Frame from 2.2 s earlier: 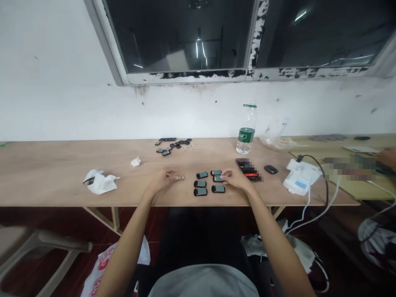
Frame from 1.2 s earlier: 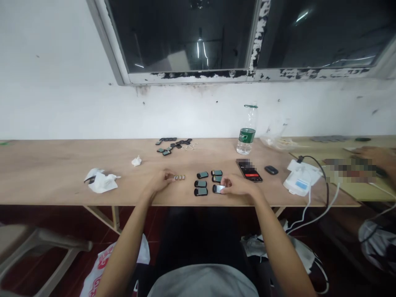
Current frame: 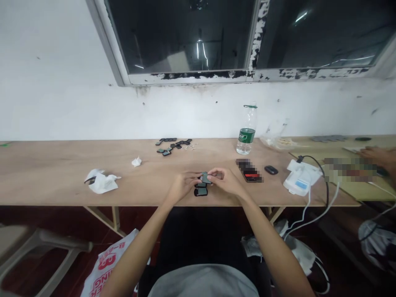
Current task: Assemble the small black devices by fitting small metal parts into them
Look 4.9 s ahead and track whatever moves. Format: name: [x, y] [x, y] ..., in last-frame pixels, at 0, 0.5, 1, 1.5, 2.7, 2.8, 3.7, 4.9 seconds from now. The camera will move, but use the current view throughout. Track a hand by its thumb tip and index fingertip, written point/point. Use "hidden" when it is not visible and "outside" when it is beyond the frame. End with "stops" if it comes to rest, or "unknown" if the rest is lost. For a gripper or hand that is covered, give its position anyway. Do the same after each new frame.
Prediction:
small black device with grey-green face: [206, 178] [205, 182] [216, 185] [218, 186] hidden hidden hidden hidden
small black device with grey-green face: [201, 192] [201, 192] [201, 192] [201, 192] [201, 194] [201, 194] [201, 179] [199, 186]
small round metal part: [176, 178] [176, 178] [176, 178] [176, 178] [175, 181] [175, 181] [195, 179] [194, 185]
left hand: [201, 180]/[203, 176] [202, 187]/[200, 179] [191, 177]/[190, 172] [178, 181]/[178, 176] [175, 184]/[177, 181] [175, 184]/[177, 182] [194, 183]/[198, 180] [199, 192]/[200, 183]
right hand: [207, 177]/[207, 177] [205, 181]/[205, 180] [216, 182]/[217, 182] [219, 185]/[222, 182] [205, 196]/[204, 197] [205, 196]/[205, 196] [203, 180]/[202, 177] [200, 184]/[199, 182]

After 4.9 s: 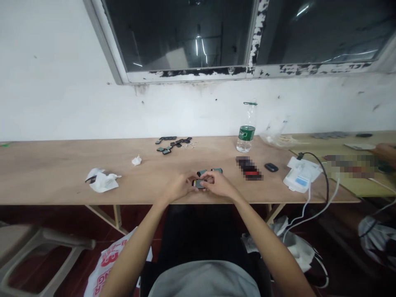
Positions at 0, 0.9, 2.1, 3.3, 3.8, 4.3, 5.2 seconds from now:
small black device with grey-green face: hidden [207, 172] [210, 169] [201, 178] stops
small black device with grey-green face: [202, 172] [202, 172] [202, 172] [202, 172] [202, 172] [202, 171] [216, 166]
small round metal part: hidden hidden [179, 176] [196, 177] hidden hidden hidden
left hand: [199, 190]/[200, 181] [198, 190]/[198, 187] [180, 176]/[180, 176] [199, 181]/[199, 174] [199, 178]/[199, 174] [200, 180]/[201, 177] [198, 180]/[201, 180]
right hand: [200, 182]/[199, 181] [209, 174]/[207, 172] [213, 170]/[210, 166] [202, 177]/[200, 174] [210, 169]/[204, 168] [204, 172]/[203, 171] [219, 166]/[218, 164]

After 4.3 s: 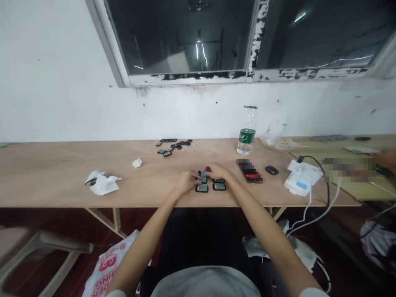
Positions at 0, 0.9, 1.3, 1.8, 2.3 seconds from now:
small black device with grey-green face: [204, 173] [218, 169] [217, 171] [210, 175] [205, 178]
small round metal part: hidden hidden [184, 179] [194, 174] [200, 177]
left hand: [201, 182]/[202, 180] [200, 183]/[202, 183] [186, 180]/[187, 177] [194, 178]/[196, 174] [201, 179]/[204, 174]
right hand: [205, 175]/[204, 174] [220, 169]/[219, 167] [220, 169]/[219, 168] [212, 173]/[212, 172] [207, 175]/[205, 174]

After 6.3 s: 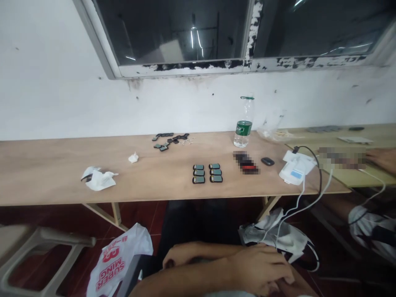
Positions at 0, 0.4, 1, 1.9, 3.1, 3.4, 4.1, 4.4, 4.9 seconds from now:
small black device with grey-green face: [216, 179] [216, 179] [216, 179] [215, 182] [210, 173] [210, 174] [210, 172] [214, 174] [216, 178]
left hand: [283, 292]/[288, 292] [235, 205]/[230, 204] [201, 181]/[201, 180] [199, 181]/[201, 182] [204, 179]/[207, 176] [205, 180]/[207, 177] [204, 179]/[207, 173] [191, 171]/[191, 170] [184, 173]/[183, 176]

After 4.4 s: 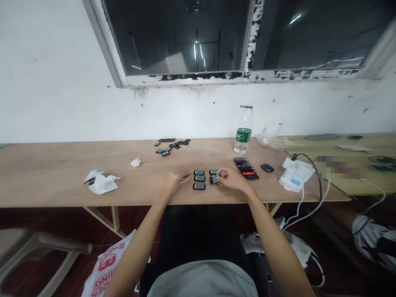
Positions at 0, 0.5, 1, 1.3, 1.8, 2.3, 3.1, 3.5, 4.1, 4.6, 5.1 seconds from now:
small round metal part: [191, 175] [185, 178] [186, 178] [186, 178] [186, 179] [183, 178] hidden hidden hidden hidden hidden
left hand: [192, 176]/[192, 175] [185, 178]/[184, 181] [187, 179]/[187, 178] [186, 179]/[186, 179] [187, 179]/[184, 178] [180, 174]/[180, 176] [192, 190]/[198, 189] [195, 186]/[200, 185] stops
right hand: [217, 179]/[217, 177] [217, 185]/[220, 182] [214, 183]/[216, 182] [203, 189]/[201, 186] [218, 190]/[211, 191] [201, 187]/[200, 186] [200, 191]/[200, 187] [203, 181]/[200, 179] stops

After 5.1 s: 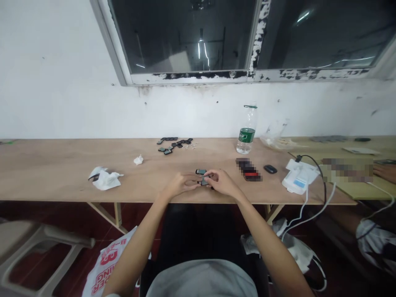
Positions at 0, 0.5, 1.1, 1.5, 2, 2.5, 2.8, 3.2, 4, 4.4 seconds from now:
small black device with grey-green face: [219, 177] [219, 177] [219, 177] [219, 177] [217, 178] [218, 178] [218, 178] [218, 175] [207, 178] [207, 177]
small round metal part: [199, 181] [190, 173] [185, 176] [185, 177] hidden hidden hidden hidden hidden hidden
left hand: [200, 185]/[203, 182] [191, 175]/[192, 173] [184, 177]/[187, 173] [187, 179]/[190, 175] [187, 178]/[189, 178] [188, 178]/[190, 177] [190, 178]/[192, 177] [204, 190]/[207, 188] [202, 181]/[203, 179] [202, 183]/[204, 179]
right hand: [204, 179]/[203, 178] [202, 180]/[201, 180] [213, 176]/[211, 177] [219, 175]/[223, 177] [219, 178]/[225, 179] [220, 178]/[224, 178] [220, 179]/[224, 176] [220, 173]/[221, 172] [209, 176]/[207, 174] [208, 176]/[206, 173]

